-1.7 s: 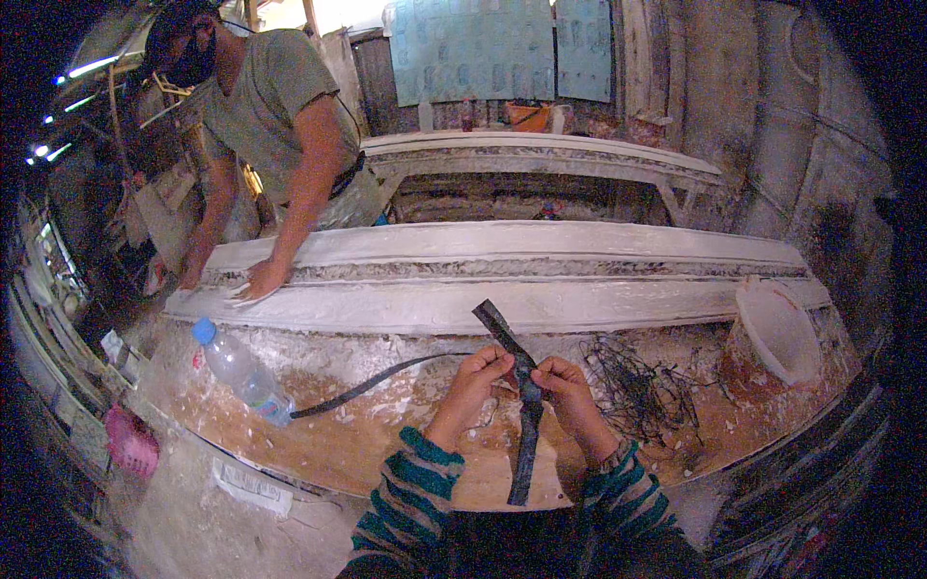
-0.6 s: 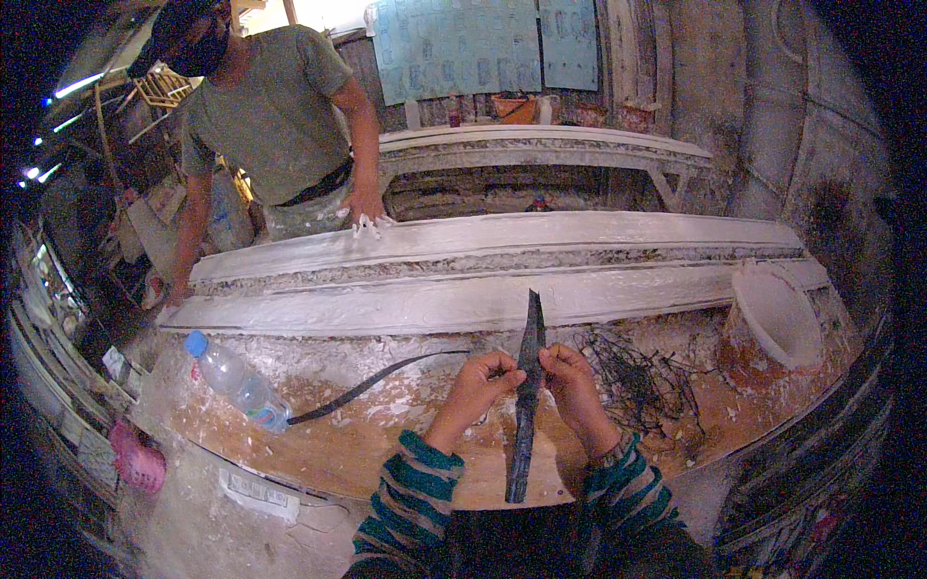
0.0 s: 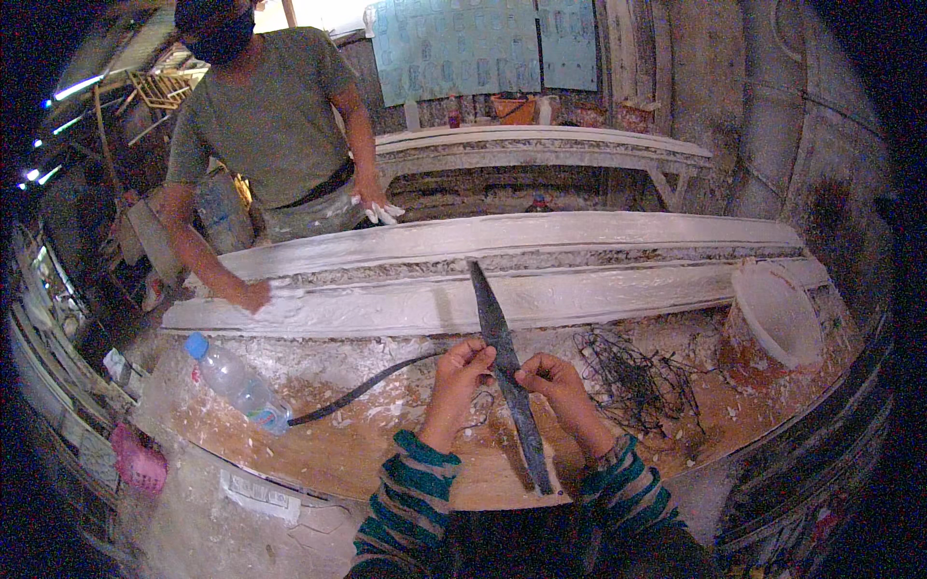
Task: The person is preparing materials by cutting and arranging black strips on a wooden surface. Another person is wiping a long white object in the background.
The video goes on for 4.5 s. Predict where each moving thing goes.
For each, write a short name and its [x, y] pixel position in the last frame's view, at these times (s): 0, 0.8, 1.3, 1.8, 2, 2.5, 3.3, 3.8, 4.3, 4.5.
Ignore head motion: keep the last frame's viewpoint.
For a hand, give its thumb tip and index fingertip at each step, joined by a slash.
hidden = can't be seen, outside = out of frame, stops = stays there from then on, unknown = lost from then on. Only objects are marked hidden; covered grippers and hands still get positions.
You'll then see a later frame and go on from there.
wide black plastic strip: [508, 376] [513, 351] [518, 368] [517, 352] [518, 366] [502, 365] [463, 355] [476, 351] [519, 363] [526, 365]
left hand: [493, 349]/[494, 350] [508, 367]/[505, 355] [515, 370]/[511, 356] [511, 374]/[506, 365] [510, 375]/[507, 365] [506, 367]/[499, 340] [465, 351]/[456, 321] [481, 359]/[467, 321] [519, 370]/[509, 333] [527, 374]/[520, 335]
right hand: [517, 377]/[523, 380] [521, 370]/[529, 369] [525, 369]/[535, 368] [529, 371]/[533, 369] [529, 372]/[533, 371] [515, 382]/[521, 388] [528, 368]/[529, 367] [539, 371]/[539, 335] [537, 361]/[534, 356] [533, 363]/[533, 364]

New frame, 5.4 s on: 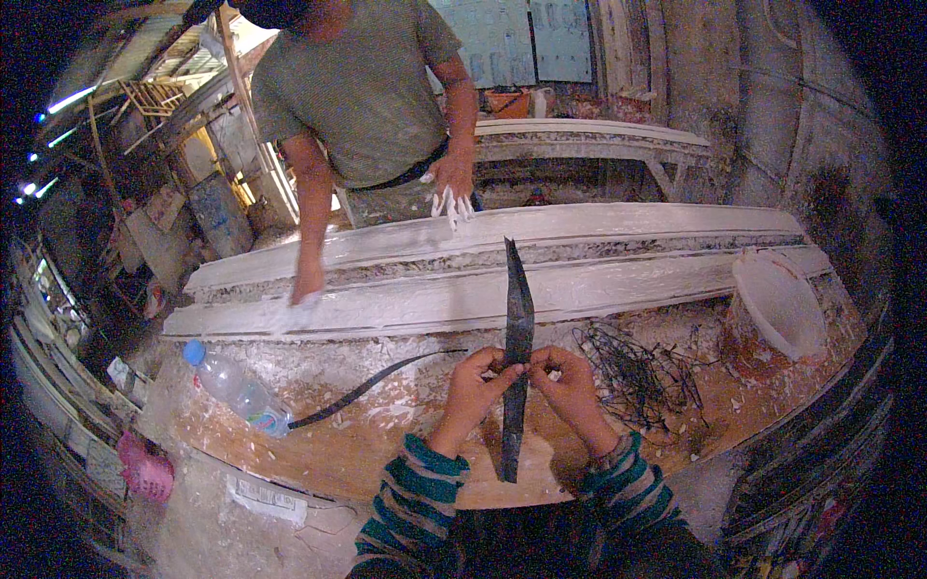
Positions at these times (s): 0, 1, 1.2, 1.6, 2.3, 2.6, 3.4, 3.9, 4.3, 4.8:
wide black plastic strip: [517, 365] [517, 366] [518, 366] [522, 370] [517, 384] [484, 372] [361, 365] [507, 386] [512, 379] [512, 376]
thin black plastic strip: hidden hidden hidden hidden hidden [512, 369] [512, 402] [534, 436] stops
left hand: [519, 369]/[515, 364] [520, 371]/[511, 368] [520, 372]/[508, 368] [523, 374]/[514, 371] [517, 371]/[517, 372] [475, 357]/[478, 352] [347, 342]/[354, 339] [512, 368]/[507, 358] [515, 374]/[511, 369] [514, 376]/[512, 369]
right hand: [530, 368]/[531, 367] [529, 380]/[537, 375] [530, 378]/[538, 375] [532, 376]/[539, 376] [526, 374]/[529, 378] [519, 381]/[525, 384] [528, 395]/[540, 392] [520, 368]/[516, 368] [522, 372]/[522, 372] [522, 378]/[529, 374]

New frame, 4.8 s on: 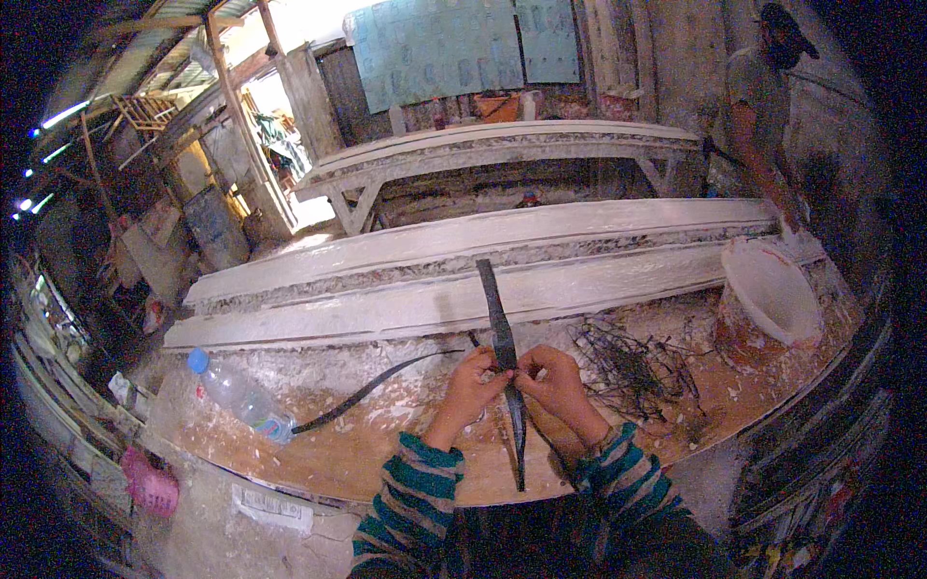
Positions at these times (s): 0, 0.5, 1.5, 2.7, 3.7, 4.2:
wide black plastic strip: [508, 373] [512, 381] [311, 376] [512, 379] stops
left hand: [510, 373]/[508, 366] [511, 373]/[512, 370] [289, 375]/[289, 364] [516, 378]/[511, 369] [510, 377]/[505, 376] [513, 380]/[511, 380]
right hand: [519, 375]/[525, 371] [520, 375]/[526, 374] [532, 395]/[541, 386] [514, 374]/[516, 372] [517, 374]/[521, 373] [520, 381]/[528, 376]

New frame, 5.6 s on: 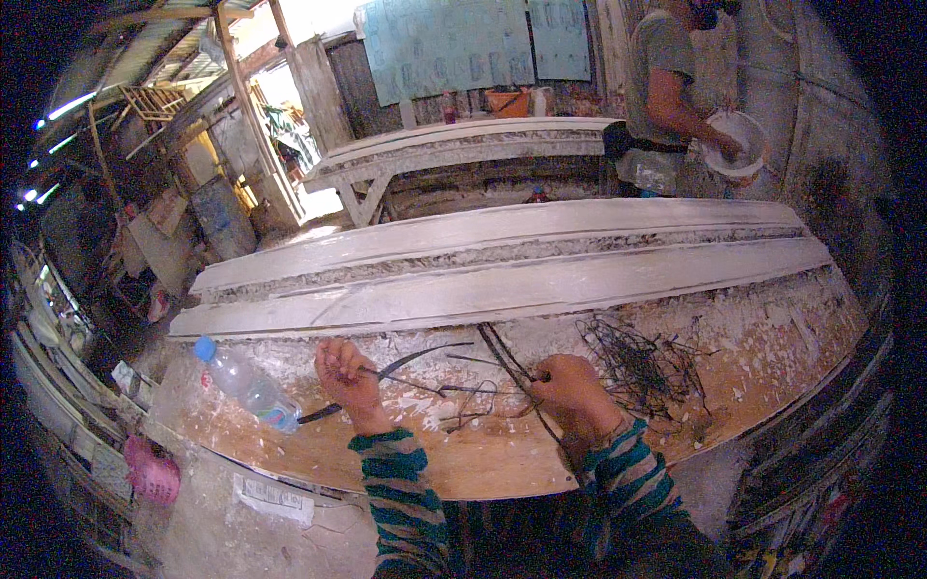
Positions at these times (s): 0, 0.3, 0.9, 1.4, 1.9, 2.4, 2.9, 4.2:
wide black plastic strip: [359, 369] [352, 374] [443, 326] [516, 344] [499, 343] [482, 341] [504, 331] [507, 322]
left hand: [322, 346]/[328, 348] [306, 356]/[312, 358] [433, 343]/[433, 339] [479, 359]/[478, 354] [453, 338]/[451, 332] [437, 330]/[437, 321] [446, 332]/[446, 325] [425, 333]/[424, 328]
right hand: [532, 383]/[542, 382] [542, 386]/[555, 378] [543, 346]/[545, 346] [591, 314]/[553, 328] [557, 341]/[553, 344] [530, 366]/[529, 356] [569, 331]/[572, 327] [601, 324]/[603, 316]

